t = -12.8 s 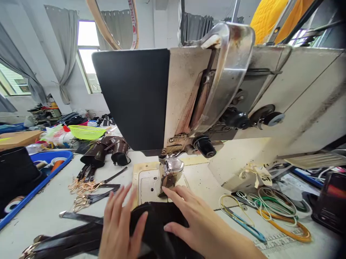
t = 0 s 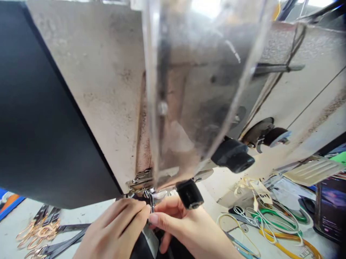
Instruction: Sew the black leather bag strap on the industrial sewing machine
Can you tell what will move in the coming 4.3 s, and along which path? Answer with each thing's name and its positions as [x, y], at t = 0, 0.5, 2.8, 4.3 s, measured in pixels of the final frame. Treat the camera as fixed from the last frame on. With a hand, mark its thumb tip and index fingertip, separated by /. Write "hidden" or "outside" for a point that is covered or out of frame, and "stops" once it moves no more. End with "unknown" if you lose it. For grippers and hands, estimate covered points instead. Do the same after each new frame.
black leather piece: [149, 245] [148, 244] [165, 229] [127, 225]
left hand: [131, 223]/[146, 209] [145, 205]/[151, 203] [133, 231]/[146, 208] [103, 170]/[116, 162]
right hand: [150, 218]/[146, 222] [151, 212]/[151, 216] [190, 184]/[181, 185] [147, 253]/[140, 248]

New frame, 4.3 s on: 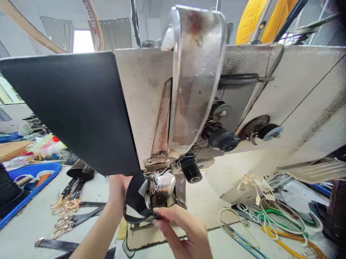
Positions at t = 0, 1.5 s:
left hand: [121, 155]/[130, 150] [139, 219]/[152, 226]
right hand: [155, 222]/[149, 217] [165, 224]/[155, 226]

